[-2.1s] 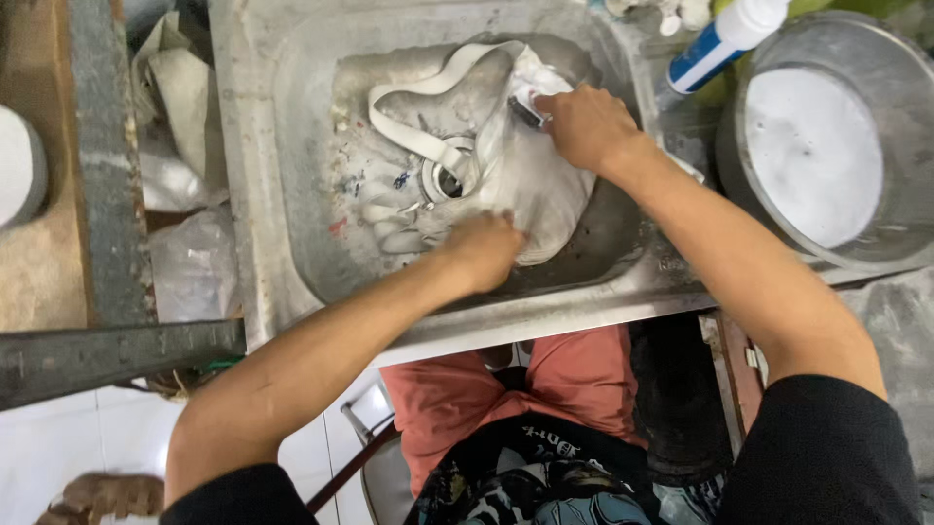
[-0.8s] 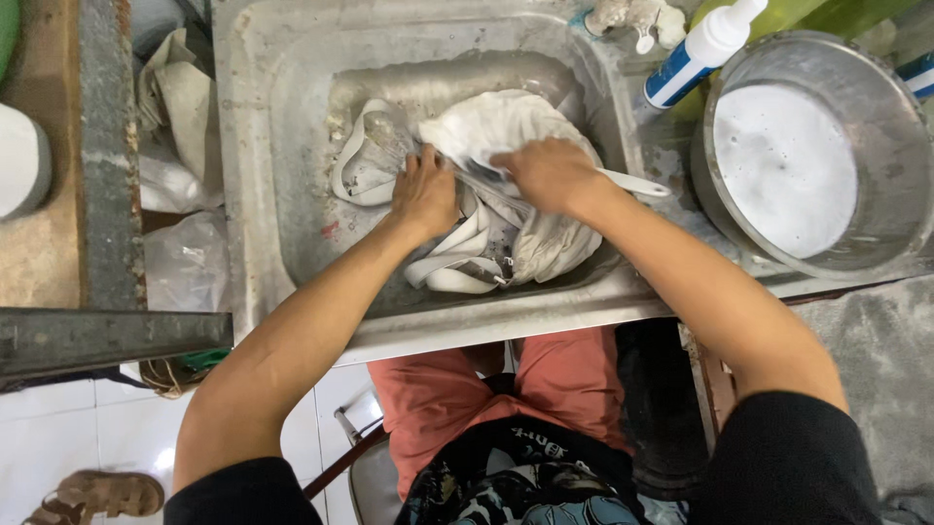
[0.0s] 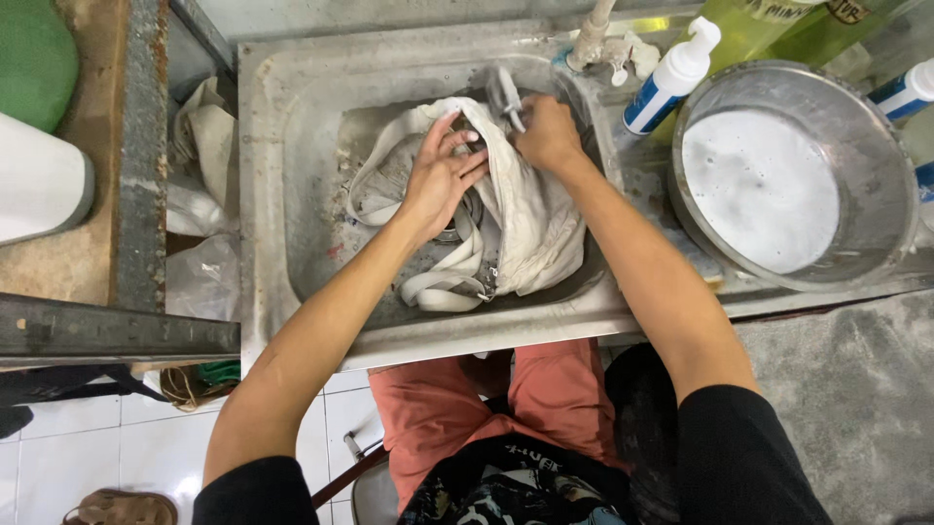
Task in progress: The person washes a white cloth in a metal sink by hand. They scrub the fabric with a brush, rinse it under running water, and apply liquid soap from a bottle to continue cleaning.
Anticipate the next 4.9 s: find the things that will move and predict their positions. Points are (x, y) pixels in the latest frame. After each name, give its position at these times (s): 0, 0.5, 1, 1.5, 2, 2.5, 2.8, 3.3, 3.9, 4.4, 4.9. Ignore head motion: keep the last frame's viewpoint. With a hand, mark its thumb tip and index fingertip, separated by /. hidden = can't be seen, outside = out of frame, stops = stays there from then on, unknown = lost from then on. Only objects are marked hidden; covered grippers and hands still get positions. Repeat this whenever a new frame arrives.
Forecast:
white cloth bag with strap: (522, 204) (471, 140) (497, 197) (491, 220) (491, 221) (500, 226) (499, 224) (504, 217) (524, 225) (528, 206) (520, 190)
white long-handled scrub brush: (517, 117) (546, 91) (564, 113) (588, 60) (558, 99) (539, 92) (542, 91) (544, 90) (576, 74) (592, 47) (836, 117)
left hand: (472, 166)/(459, 117) (429, 120)/(414, 88) (418, 116)/(446, 87) (453, 129)/(514, 114) (490, 156)/(520, 147) (498, 170)/(509, 161) (481, 157)/(504, 135) (491, 147)/(527, 137) (470, 157)/(514, 161) (482, 151)/(494, 130) (480, 145)/(518, 134)
right hand: (512, 139)/(513, 127) (517, 83)/(523, 77) (564, 146)/(555, 95) (496, 198)/(499, 176) (498, 239)/(492, 221) (494, 239)/(489, 218) (501, 247)/(491, 220) (499, 245)/(494, 220) (515, 204)/(513, 172) (518, 191)/(517, 149) (724, 147)/(769, 148)

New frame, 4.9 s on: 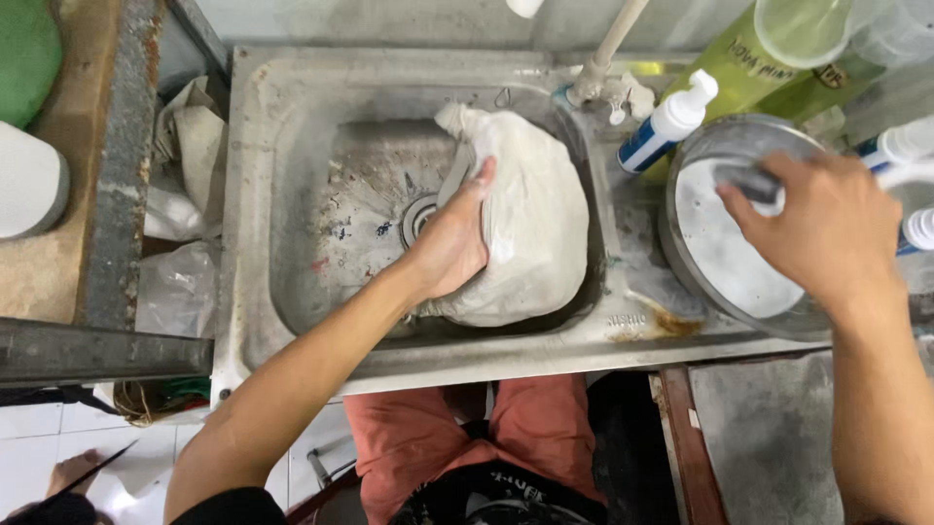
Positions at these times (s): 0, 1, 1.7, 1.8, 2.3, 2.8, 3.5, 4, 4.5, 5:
white cloth bag with strap: (525, 219) (507, 254) (505, 247) (508, 246) (510, 248) (505, 250) (511, 248) (509, 248) (504, 246) (505, 240)
white long-handled scrub brush: (832, 178) (622, 147) (616, 161) (619, 168) (616, 173) (604, 184) (621, 165) (614, 172) (588, 188) (584, 197)
left hand: (491, 172)/(526, 162) (485, 192)/(495, 173) (513, 197)/(535, 215) (513, 210)/(529, 228) (512, 216)/(529, 208) (513, 211)/(535, 209) (515, 201)/(532, 219) (517, 197)/(531, 211) (506, 199)/(517, 226) (513, 207)/(523, 224)
right hand: (724, 195)/(765, 199) (512, 235)/(522, 204) (531, 264)/(540, 230) (522, 286)/(536, 249) (522, 297)/(532, 259) (506, 314)/(517, 275) (528, 283)/(537, 243) (523, 290)/(537, 258) (506, 322)/(514, 279) (502, 323)/(507, 289)

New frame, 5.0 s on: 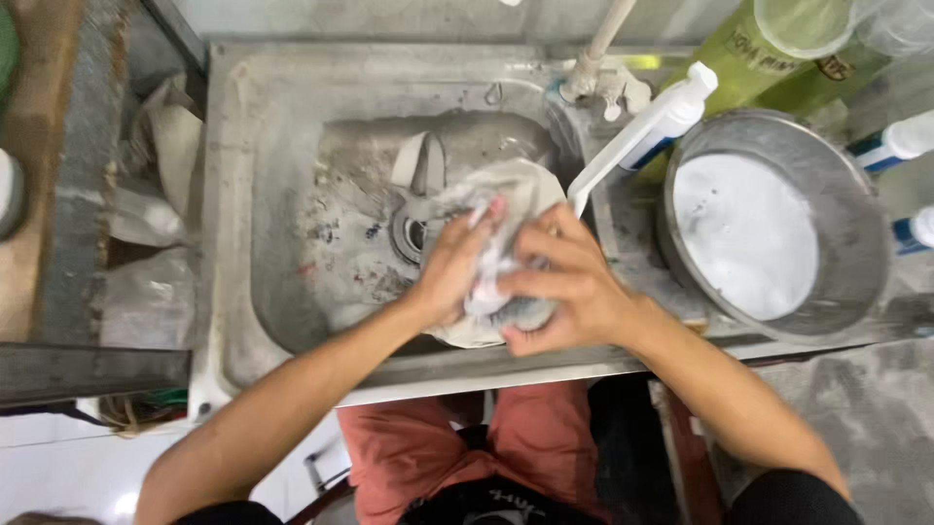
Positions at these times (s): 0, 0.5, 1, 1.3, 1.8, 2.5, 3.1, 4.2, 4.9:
white cloth bag with strap: (496, 248) (501, 245) (504, 254) (513, 272) (542, 254) (528, 294) (523, 297) (509, 305) (498, 303)
white long-handled scrub brush: (576, 201) (563, 216) (595, 183) (618, 169) (629, 174) (875, 233) (673, 197) (619, 186) (586, 226)
left hand: (502, 213)/(514, 230) (509, 214)/(517, 238) (506, 192)/(475, 204) (505, 221)/(505, 194) (539, 265)/(514, 280) (521, 288)/(548, 216) (512, 215)/(553, 222) (528, 232)/(528, 233) (520, 243)/(526, 259)
right hand: (494, 338)/(497, 301) (495, 366)/(490, 328) (514, 297)/(535, 261) (529, 241)/(539, 176) (585, 187)/(603, 144) (740, 232)/(779, 247) (562, 276)/(578, 232) (531, 300)/(549, 266) (509, 368)/(525, 333)

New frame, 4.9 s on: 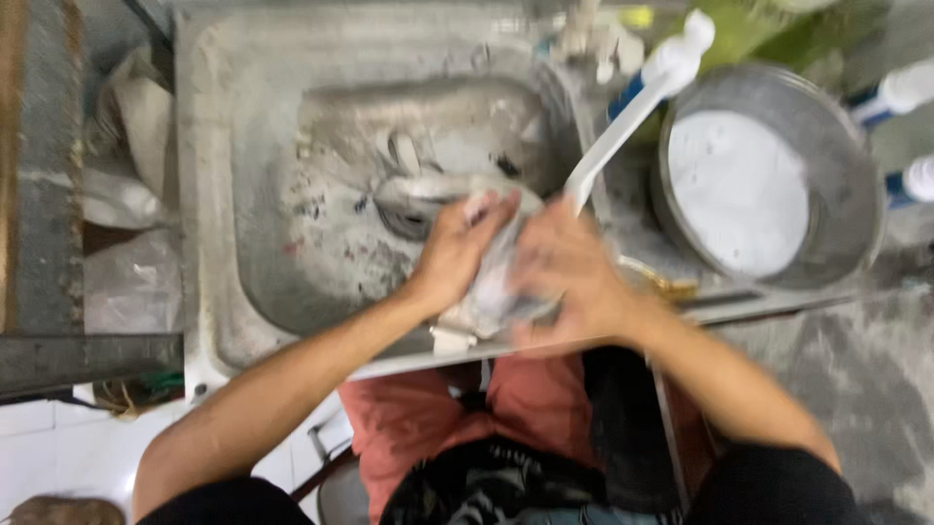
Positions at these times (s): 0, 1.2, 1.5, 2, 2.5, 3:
white cloth bag with strap: (489, 274) (491, 273) (514, 272) (504, 276) (505, 275) (496, 270)
white long-handled scrub brush: (576, 193) (589, 178) (647, 142) (637, 145) (627, 167) (612, 173)
left hand: (510, 212)/(516, 229) (524, 208)/(507, 207) (509, 200)/(513, 201) (506, 202)/(510, 195) (502, 204)/(514, 199) (518, 200)/(519, 198)
right hand: (501, 338)/(517, 302) (509, 317)/(526, 285) (533, 259)/(558, 225) (520, 261)/(551, 229) (521, 289)/(543, 254) (508, 307)/(531, 264)

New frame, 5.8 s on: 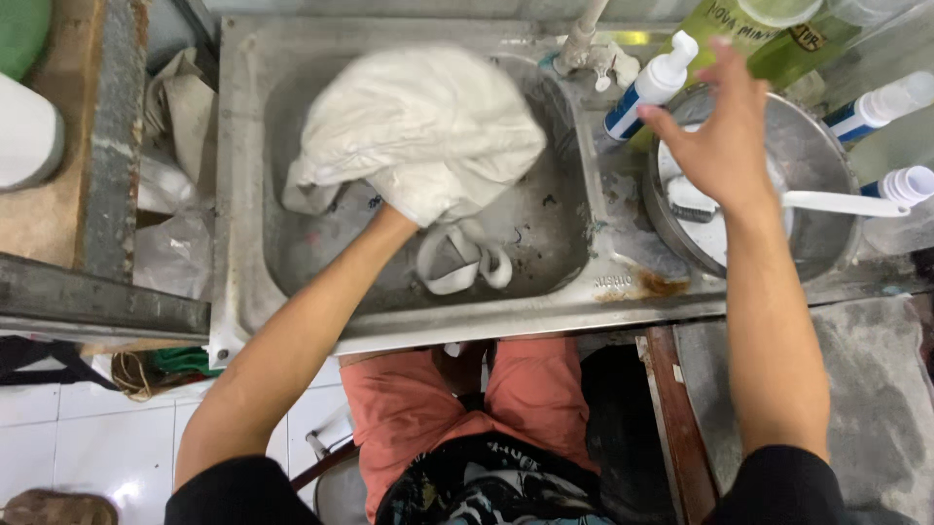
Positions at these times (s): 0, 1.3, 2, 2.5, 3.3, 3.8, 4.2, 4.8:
white cloth bag with strap: (420, 134) (457, 165) (468, 169) (447, 149) (452, 153) (454, 152) (446, 162) (408, 135)
white long-handled scrub brush: (781, 200) (781, 200) (781, 200) (781, 200) (781, 200) (769, 188) (738, 153) (487, 190)
white and blue pump soap bottle: (647, 90) (545, 136) (559, 109) (632, 81) stops
left hand: (446, 136)/(467, 122) (475, 196)/(461, 160) (463, 175)/(458, 159) (446, 154)/(451, 134) (434, 174)/(443, 146) (435, 159)/(455, 151) (419, 149)/(464, 144) (391, 157)/(435, 144)
right hand: (645, 124)/(709, 56) (533, 179)/(523, 96) (552, 147)/(548, 50) (597, 92)/(653, 12) (690, 190)/(696, 169) (684, 217)/(677, 179) (650, 139)/(667, 102) (479, 204)/(462, 163)

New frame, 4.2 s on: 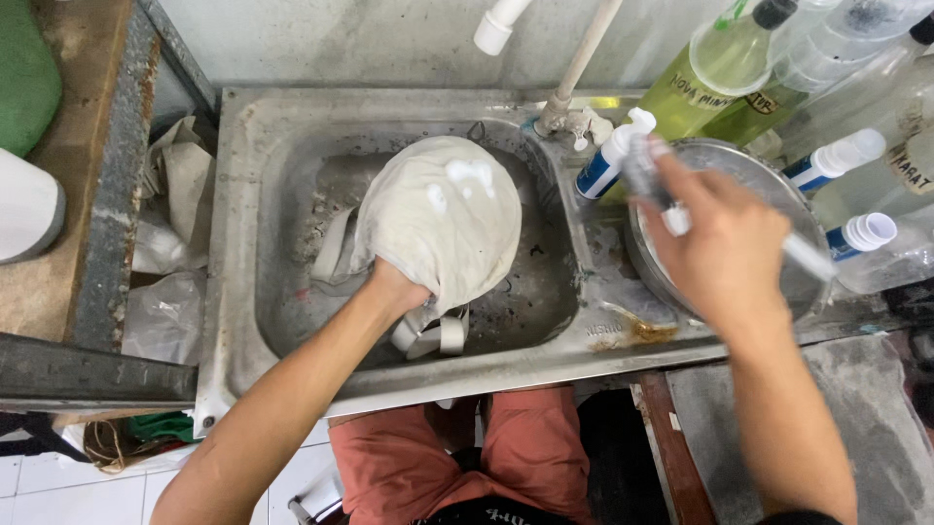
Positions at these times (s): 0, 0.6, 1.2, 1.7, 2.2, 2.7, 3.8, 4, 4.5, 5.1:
white cloth bag with strap: (441, 219) (403, 195) (423, 200) (412, 198) (452, 211) (461, 202) (462, 225) (470, 216) (476, 219) (471, 240)
white long-handled scrub brush: (715, 219) (481, 256) (483, 233) (535, 228) (562, 201) (632, 160) (561, 194) (581, 173) (609, 181) (563, 202)
left hand: (414, 208)/(457, 202) (388, 216)/(429, 202) (366, 214)/(396, 205) (409, 193)/(442, 182) (431, 195)/(459, 189) (444, 208)/(466, 191) (452, 214)/(476, 196) (452, 221)/(469, 194) (431, 206)/(476, 187) (462, 198)/(477, 199)
right hand: (633, 198)/(645, 166) (475, 261)/(457, 223) (483, 251)/(457, 208) (497, 214)/(537, 158) (537, 192)/(540, 146) (640, 181)/(671, 107) (509, 233)/(482, 186) (510, 220)/(490, 180) (530, 209)/(518, 162) (494, 252)/(478, 207)

